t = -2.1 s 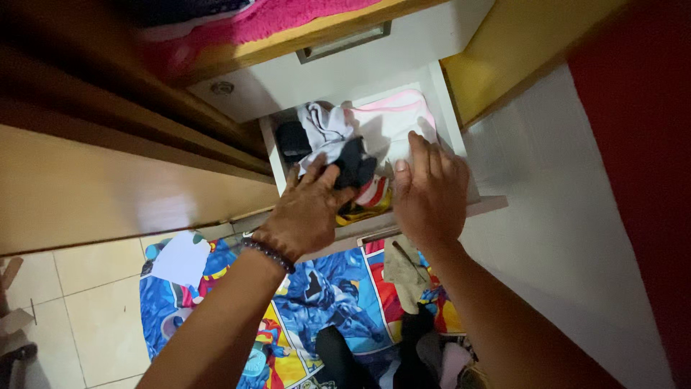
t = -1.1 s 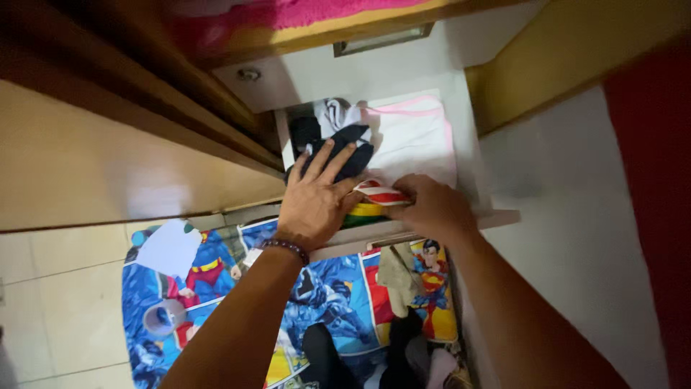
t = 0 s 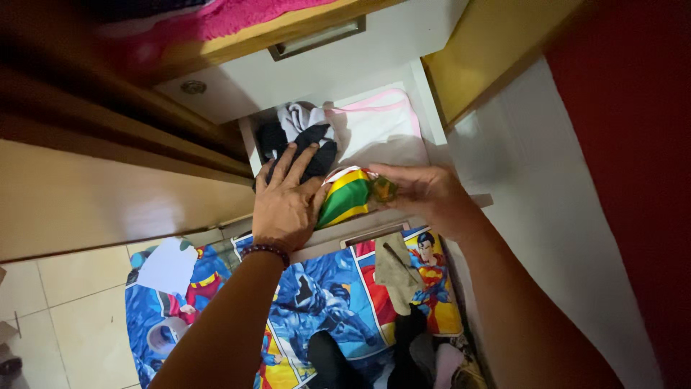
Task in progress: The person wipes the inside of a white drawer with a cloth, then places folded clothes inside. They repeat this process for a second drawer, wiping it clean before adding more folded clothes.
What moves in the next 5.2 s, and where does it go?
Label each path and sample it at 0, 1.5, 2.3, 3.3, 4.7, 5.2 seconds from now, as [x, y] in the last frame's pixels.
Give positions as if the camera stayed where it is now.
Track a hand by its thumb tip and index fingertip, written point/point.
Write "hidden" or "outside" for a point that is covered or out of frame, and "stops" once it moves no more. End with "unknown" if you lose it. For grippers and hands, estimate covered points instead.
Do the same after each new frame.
black and gray garment: [308, 151] [308, 151] [318, 186] [284, 175] stops
green, yellow and red striped garment: [351, 194] [349, 193] [331, 214] stops
white cloth with green print in clear wrap: hidden hidden hidden [220, 273] [357, 128] [360, 135]
left hand: [326, 189]/[322, 186] [323, 190]/[321, 183] [311, 230]/[334, 209] [203, 276]/[195, 259] [331, 129]/[324, 120] [369, 170]/[342, 137]
right hand: [389, 206]/[370, 169] [389, 207]/[368, 180] [349, 217]/[346, 174] [345, 181]/[352, 161] [400, 155]/[401, 139] [391, 156]/[394, 139]

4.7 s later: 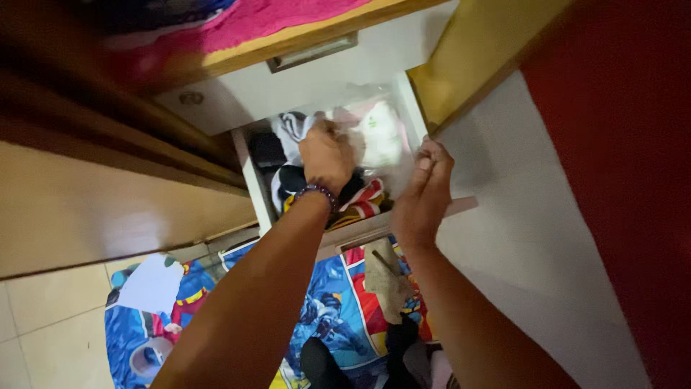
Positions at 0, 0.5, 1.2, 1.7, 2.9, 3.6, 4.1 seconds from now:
white drawer: [337, 168] [337, 168] [337, 168] [337, 168] [339, 150] [338, 111] [332, 97]
black and gray garment: [297, 184] [297, 184] [330, 162] [329, 140] [329, 140] hidden hidden
white cloth with green print in clear wrap: [373, 132] [377, 139] [391, 122] [391, 122] hidden hidden hidden
left hand: [344, 134]/[335, 126] [386, 175]/[355, 142] [361, 165]/[352, 132] [338, 181]/[292, 148] [338, 201]/[322, 141] [280, 173]/[279, 117] [314, 344]/[304, 307]
right hand: [423, 158]/[423, 141] [413, 159]/[414, 141] [403, 159]/[406, 144] [400, 152]/[405, 128] [349, 124]/[361, 130] [378, 156]/[368, 106] [349, 175]/[342, 143]

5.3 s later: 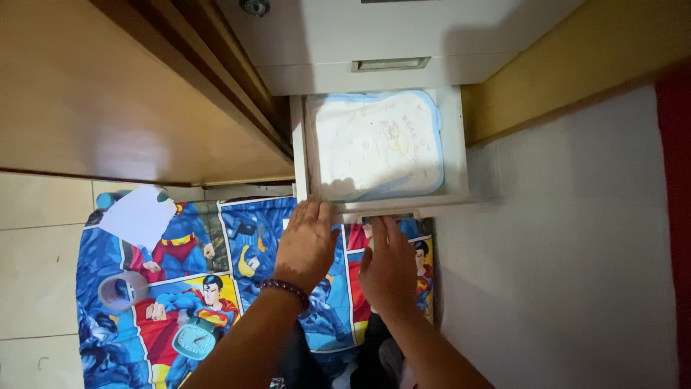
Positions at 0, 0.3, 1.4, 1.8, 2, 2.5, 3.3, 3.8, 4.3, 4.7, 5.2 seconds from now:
white cloth with blue trim: [375, 145] [375, 145] [352, 124] [346, 126] [333, 172] [242, 274] [234, 244] stops
beige wiping rag: [368, 274] [368, 274] [368, 274] [368, 274] [368, 274] [368, 274] [374, 289] [428, 157] [371, 131] [369, 164] [412, 167]
left hand: [335, 231]/[325, 200] [343, 241]/[328, 198] [339, 246]/[330, 201] [342, 248]/[328, 199] [334, 243]/[329, 201] [204, 231]/[198, 219] [310, 157]/[285, 160] [299, 160]/[289, 166] [295, 158]/[294, 168] [292, 156]/[287, 166] [295, 161]/[287, 166]
right hand: [369, 249]/[373, 211] [377, 230]/[377, 213] [321, 169]/[328, 134] [336, 156]/[339, 144] [349, 209]/[354, 196] [247, 336]/[257, 305] [391, 283]/[388, 277] [434, 123]/[445, 114] [327, 129]/[319, 111] [341, 198]/[339, 196] [382, 189]/[390, 193]

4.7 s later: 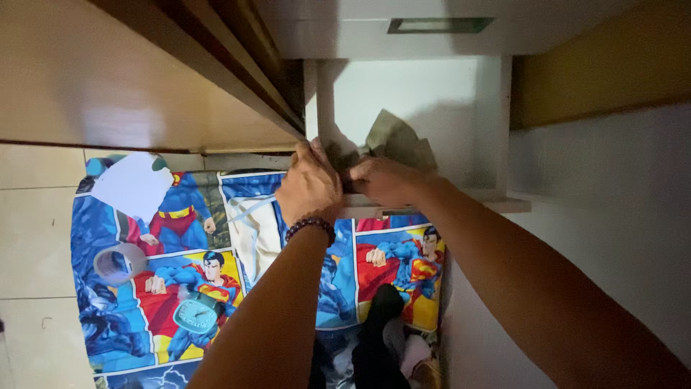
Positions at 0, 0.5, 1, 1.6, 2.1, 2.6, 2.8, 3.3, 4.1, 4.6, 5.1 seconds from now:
beige wiping rag: [391, 149] [432, 153] [458, 105] [408, 166] [391, 113] [401, 155] [404, 146] [480, 119] [451, 163] [547, 215] [433, 88]
right hand: [359, 186]/[356, 184] [401, 177]/[407, 181] [443, 112]/[447, 100] [384, 181]/[376, 175] [360, 138]/[353, 134] [346, 165]/[327, 141] [374, 158]/[352, 145] [494, 103]/[510, 80] [468, 187]/[488, 164] [614, 227]/[589, 205] [440, 100]/[452, 77]

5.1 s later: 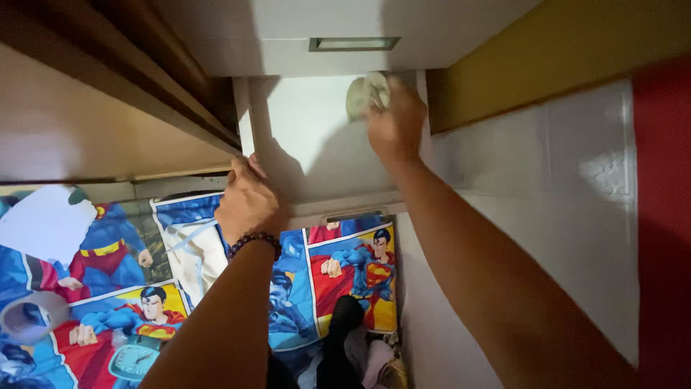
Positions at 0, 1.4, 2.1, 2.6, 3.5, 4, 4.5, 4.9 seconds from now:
beige wiping rag: [369, 95] [396, 152] [300, 180] [321, 147] [337, 110] [283, 159] [293, 190] [297, 190]
right hand: [375, 106]/[383, 83] [378, 184]/[387, 179] [302, 189]/[312, 182] [344, 151]/[330, 146] [335, 122]/[355, 106] [298, 180]/[291, 161] [294, 207]/[304, 207] [304, 193]/[316, 194]

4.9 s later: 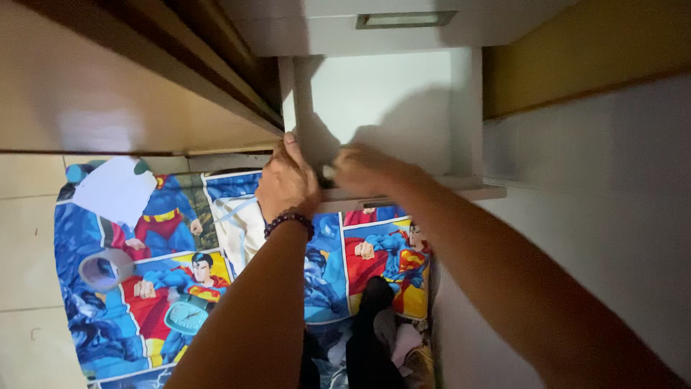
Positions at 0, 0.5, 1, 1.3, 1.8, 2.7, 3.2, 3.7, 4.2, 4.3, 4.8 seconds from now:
beige wiping rag: [333, 171] [362, 155] [317, 181] [399, 172] [531, 145] [480, 117] [470, 123] [436, 69] [376, 68] [324, 82] [327, 75]
left hand: [288, 135]/[289, 144] [272, 137]/[291, 149] [289, 133]/[291, 144] [309, 147]/[292, 146] [312, 158]/[294, 143] [314, 160]/[297, 153] [315, 155]/[301, 159] [320, 162]/[308, 154] [315, 168]/[301, 152] [313, 164]/[301, 152] [325, 162]/[290, 135]
right hand: [338, 174]/[350, 176] [365, 174]/[366, 162] [328, 201]/[328, 185] [416, 187]/[410, 175] [504, 154]/[507, 152] [475, 116]/[490, 100] [456, 137]/[472, 103] [440, 60]/[444, 56] [352, 79]/[344, 68] [328, 90]/[317, 81] [322, 89]/[318, 78]

